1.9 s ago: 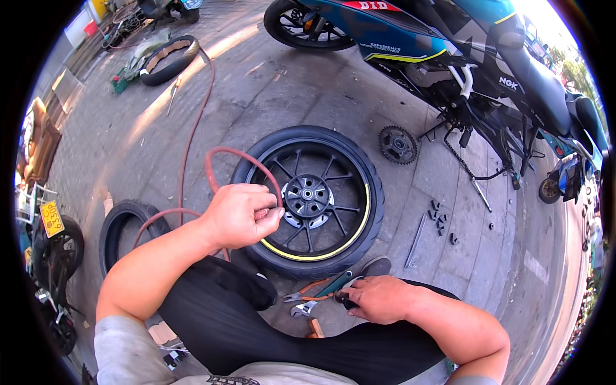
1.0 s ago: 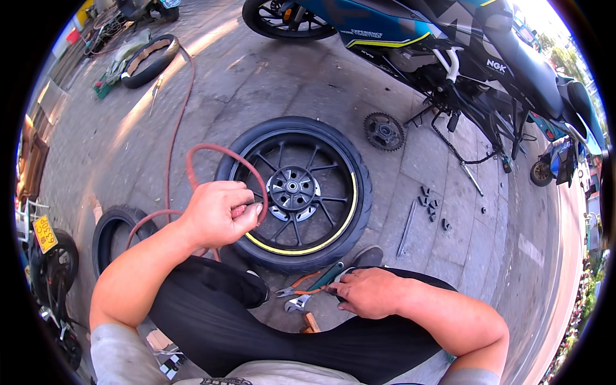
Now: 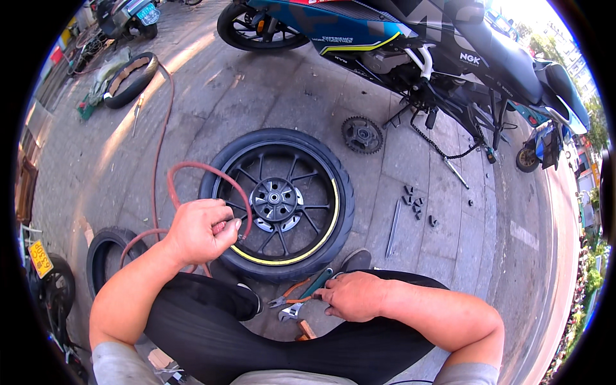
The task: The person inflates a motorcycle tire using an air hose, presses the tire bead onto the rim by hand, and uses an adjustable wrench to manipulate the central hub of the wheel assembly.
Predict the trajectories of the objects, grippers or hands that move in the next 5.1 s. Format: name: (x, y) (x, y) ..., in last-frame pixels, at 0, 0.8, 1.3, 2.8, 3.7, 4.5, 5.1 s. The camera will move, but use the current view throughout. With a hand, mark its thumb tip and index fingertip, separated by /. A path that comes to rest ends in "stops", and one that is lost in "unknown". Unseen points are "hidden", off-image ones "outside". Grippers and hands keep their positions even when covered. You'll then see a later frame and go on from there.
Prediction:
red air hose with inflator: (175, 197) (174, 197) (176, 198) (182, 196) (179, 200) (188, 213) (170, 203)
left hand: (234, 225)/(223, 226) (230, 225)/(220, 226) (232, 225)/(220, 229) (227, 225)/(217, 227) (238, 228)/(226, 229) (254, 257)/(236, 248) (225, 229)/(212, 228)

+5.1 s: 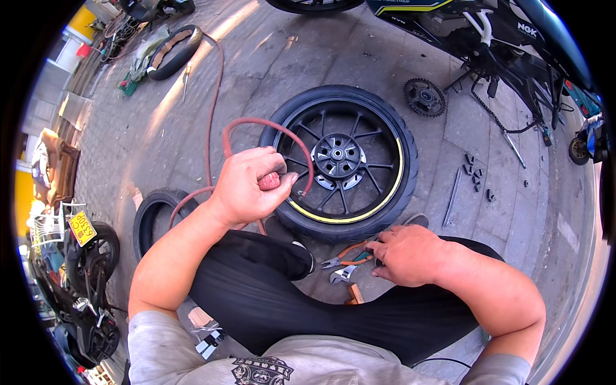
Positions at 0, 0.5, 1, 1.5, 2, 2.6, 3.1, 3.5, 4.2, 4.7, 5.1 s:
red air hose with inflator: (228, 152) (241, 160) (243, 161) (244, 164) stops
left hand: (288, 179)/(275, 178) (310, 191)/(298, 184) (314, 191)/(300, 184) (316, 193)/(300, 188) stops
right hand: (376, 274)/(373, 247) (380, 276)/(374, 250) (381, 274)/(378, 249) (381, 272)/(377, 250) (382, 270)/(376, 249) (383, 268)/(379, 251) stops

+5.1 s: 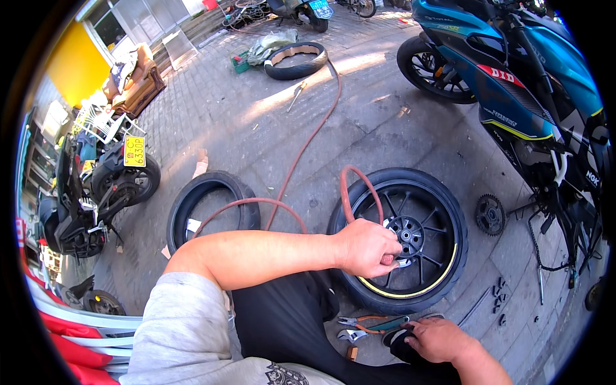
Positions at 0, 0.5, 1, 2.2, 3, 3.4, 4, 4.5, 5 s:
red air hose with inflator: (348, 213) (349, 213) (350, 214) (348, 202) (350, 197) (351, 196) (351, 196) (349, 199) (345, 201)
left hand: (391, 266)/(381, 256) (391, 266)/(381, 256) (392, 266)/(382, 257) (387, 253)/(378, 244) (386, 244)/(376, 236) (386, 244)/(376, 235) (384, 246)/(376, 237) (385, 250)/(377, 242) (389, 254)/(385, 242)

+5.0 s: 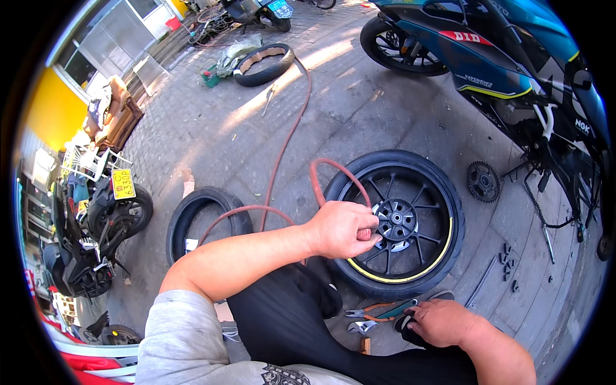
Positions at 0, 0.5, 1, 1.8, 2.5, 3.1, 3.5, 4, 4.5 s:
red air hose with inflator: (320, 195) (321, 199) (322, 199) (331, 194) stops
left hand: (374, 241)/(368, 230) (375, 241)/(365, 234) (377, 242)/(367, 235) (359, 240)/(352, 235) stops
right hand: (410, 327)/(411, 313) (410, 326)/(413, 314) (411, 327)/(414, 314) (401, 328)/(403, 319) (395, 327)/(399, 316) (398, 328)/(402, 319) (402, 329)/(402, 318) (409, 326)/(402, 315) (407, 326)/(402, 316)

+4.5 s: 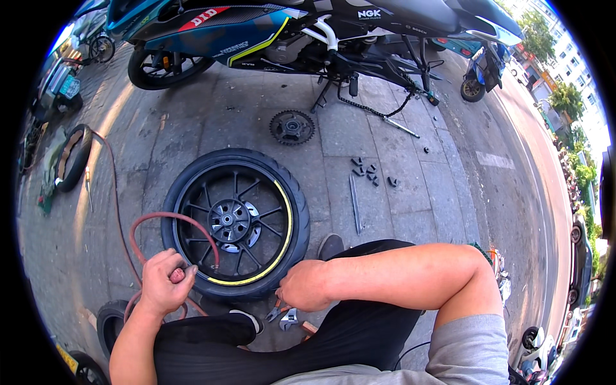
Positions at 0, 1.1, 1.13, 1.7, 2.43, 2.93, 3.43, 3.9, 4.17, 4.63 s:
left hand: (190, 272)/(181, 273) (194, 272)/(184, 272) (194, 272)/(184, 272) (192, 272)/(183, 274) (190, 272)/(180, 273) (192, 273)/(182, 274) (198, 273)/(187, 273) (202, 271)/(187, 272) stops

